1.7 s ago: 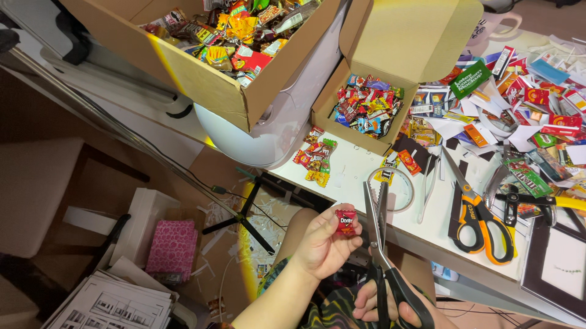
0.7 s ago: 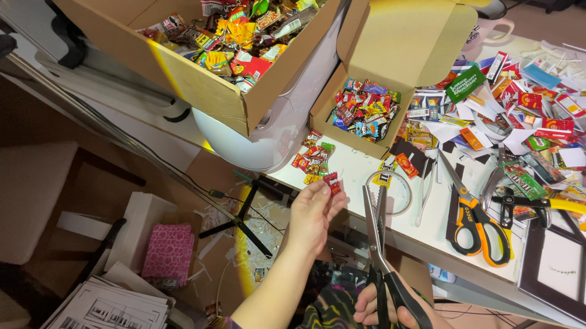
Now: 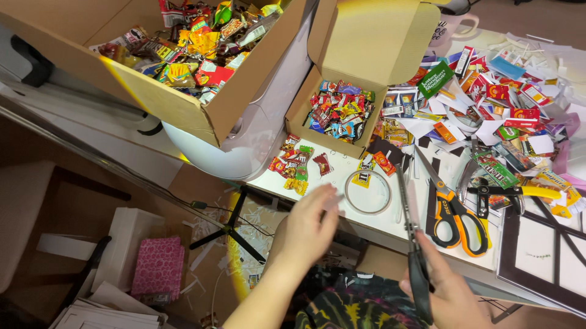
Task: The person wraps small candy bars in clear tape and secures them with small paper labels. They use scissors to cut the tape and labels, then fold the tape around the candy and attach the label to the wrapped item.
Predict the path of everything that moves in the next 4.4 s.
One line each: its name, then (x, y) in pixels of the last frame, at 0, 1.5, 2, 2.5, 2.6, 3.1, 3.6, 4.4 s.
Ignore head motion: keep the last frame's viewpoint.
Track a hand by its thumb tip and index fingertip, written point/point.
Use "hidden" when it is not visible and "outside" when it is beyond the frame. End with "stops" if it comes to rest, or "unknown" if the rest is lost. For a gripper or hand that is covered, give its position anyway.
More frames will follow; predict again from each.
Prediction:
large black-handled scissors: (413, 239) (445, 198) stops
orange paper snack wrapper with white back: (447, 133) (447, 133) (441, 130) (393, 170) (376, 193) (354, 221) (355, 226) (354, 205)
thin roll of tape: (367, 191) (367, 191) (367, 191) (367, 191) (367, 191) (367, 191) (367, 191) (397, 185)
left hand: (335, 207)/(337, 193) (382, 240)/(387, 227) (389, 238)/(393, 224) (369, 233)/(370, 216) (360, 229)/(356, 207) (347, 219)/(348, 211) (349, 232)/(348, 231) (354, 217)/(354, 208)
right hand: (404, 284)/(418, 230) (463, 222)/(462, 200) (443, 146)/(436, 141) (401, 191)/(399, 169) (382, 209)/(376, 204) (371, 227)/(365, 228) (382, 216)/(378, 208) (415, 203)/(414, 196)

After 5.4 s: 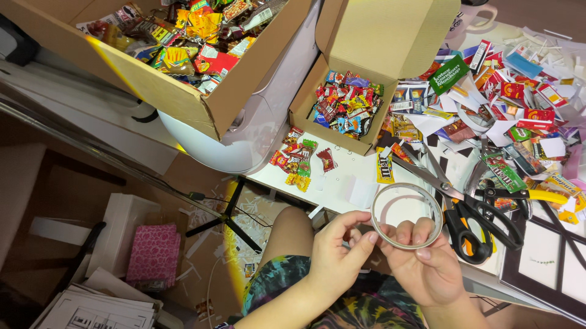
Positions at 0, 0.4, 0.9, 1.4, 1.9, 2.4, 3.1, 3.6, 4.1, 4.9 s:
orange paper snack wrapper with white back: (363, 194) (363, 194) (363, 194) (363, 194) (379, 204) (374, 224) (370, 229) (370, 229) (371, 228) (364, 225)
thin roll of tape: (407, 216) (408, 219) (410, 228) (438, 226) (447, 229) (440, 229) (430, 226) (429, 230) (436, 236) (425, 241)
left hand: (374, 235)/(369, 217) (376, 239)/(372, 226) (380, 246)/(369, 244) (364, 230)/(358, 221) (365, 205)/(367, 193) (369, 236)/(373, 219) (365, 242)/(366, 219) (363, 242)/(366, 217) (363, 240)/(365, 214) (361, 236)/(359, 207)
right hand: (417, 252)/(419, 246) (418, 256)/(419, 250) (391, 256)/(392, 247) (394, 233)/(399, 228) (400, 237)/(410, 231) (393, 240)/(398, 238) (390, 245)/(394, 239) (386, 247)/(391, 240) (391, 249)/(397, 243) (377, 248)/(381, 246)

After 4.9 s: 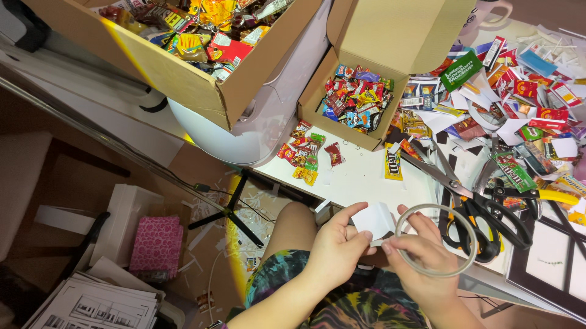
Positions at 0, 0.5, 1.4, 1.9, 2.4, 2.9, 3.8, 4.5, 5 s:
thin roll of tape: (436, 240) (439, 231) (436, 232) (439, 235) (427, 235) (423, 233) (421, 234) (420, 233) (426, 227)
left hand: (370, 234)/(368, 204) (371, 234)/(368, 206) (381, 242)/(378, 215) (377, 238)/(374, 212) (377, 237)/(377, 216) (372, 239)/(369, 219) (372, 236)/(372, 239) (371, 236)/(377, 231) (373, 234)/(378, 229)
right hand: (386, 246)/(390, 244) (391, 243)/(395, 237) (389, 243)/(393, 234) (391, 239)/(393, 230) (386, 244)/(389, 234) (382, 243)/(384, 235) (382, 242)/(384, 234) (380, 242)/(381, 244) (386, 242)/(385, 247)

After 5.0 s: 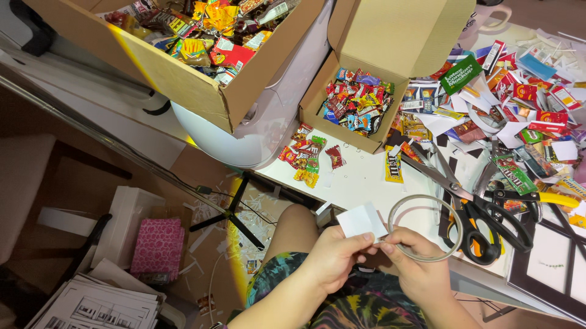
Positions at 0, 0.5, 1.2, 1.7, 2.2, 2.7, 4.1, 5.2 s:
large black-handled scissors: (465, 195) (465, 195) (465, 195) (465, 195) (465, 195) (467, 196) (517, 199) (534, 208)
orange paper snack wrapper with white back: (362, 222) (353, 222) (363, 222) (366, 237) (360, 235) (357, 233) (361, 226) (289, 234)
thin roll of tape: (425, 228) (430, 201) (396, 182) stops
orange-and-black-handled scissors: (463, 209) (463, 209) (463, 209) (463, 209) (463, 209) (463, 209) (463, 209) (389, 176)
left hand: (372, 235)/(377, 230) (362, 230)/(363, 231) (370, 238)/(356, 210) (342, 212)/(356, 223) (366, 235)/(353, 228) (362, 231)/(364, 227) (363, 231)/(361, 216) (292, 242)/(290, 229)
right hand: (385, 243)/(384, 248) (405, 222)/(393, 203) (383, 235)/(383, 226) (394, 244)/(389, 243) (387, 247)/(385, 241) (480, 228)/(470, 198) (519, 244)/(513, 210) (400, 215)/(388, 183)

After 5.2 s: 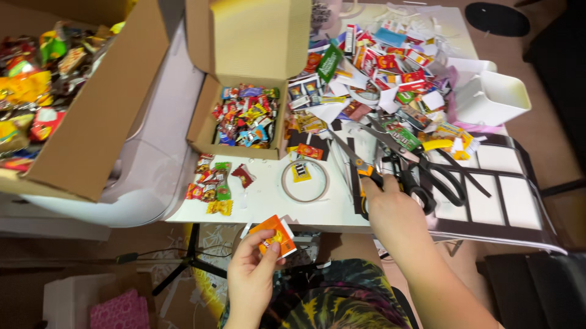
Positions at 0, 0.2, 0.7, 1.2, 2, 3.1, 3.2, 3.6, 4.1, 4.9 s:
orange paper snack wrapper with white back: (273, 238) (267, 238) (298, 222) (315, 214) (339, 216) (333, 221) (328, 218) (321, 221) (338, 195) (336, 208)
orange-and-black-handled scissors: (366, 173) (361, 171) (407, 206) (389, 251) (384, 256) (426, 212) (424, 212) (482, 206) (385, 253) (360, 251)
left hand: (276, 245)/(273, 233) (270, 247)/(267, 234) (300, 229)/(297, 214) (319, 222)/(315, 205) (346, 223)/(348, 212) (339, 223)/(338, 224) (335, 223)/(336, 217) (321, 227)/(319, 213) (341, 207)/(332, 181) (339, 220)/(332, 195)
right hand: (381, 210)/(368, 179) (372, 204)/(362, 174) (404, 226)/(411, 191) (368, 270)/(368, 229) (418, 300)/(360, 241) (391, 239)/(410, 197) (390, 233)/(408, 195) (437, 200)/(481, 182) (378, 300)/(357, 231) (348, 289)/(342, 233)

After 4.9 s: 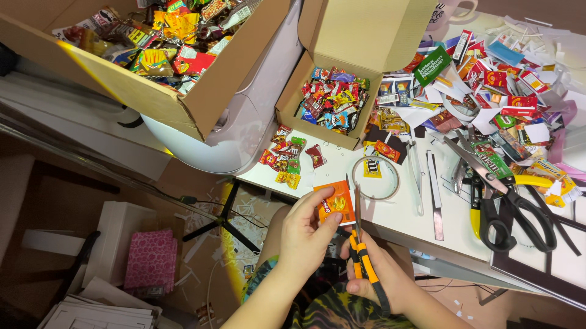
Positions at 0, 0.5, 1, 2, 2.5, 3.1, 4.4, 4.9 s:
orange paper snack wrapper with white back: (335, 204) (334, 204) (333, 205) (327, 209) (323, 204) (317, 200) (328, 208) (332, 205)
orange-and-black-handled scissors: (359, 246) (357, 249) (357, 248) (361, 253) (365, 257) (352, 258) (416, 192) (417, 189)
left hand: (338, 215)/(331, 190) (335, 215)/(330, 192) (336, 216)/(331, 193) (328, 217)/(342, 197) (324, 211)/(334, 191) (323, 214)/(330, 200) (330, 219)/(336, 210) (336, 223)/(345, 231)
right hand: (347, 284)/(342, 228) (344, 283)/(341, 231) (342, 278)/(342, 235) (408, 298)/(339, 246) (417, 286)/(339, 250) (369, 301)/(336, 245) (421, 227)/(419, 184) (358, 227)/(347, 226)

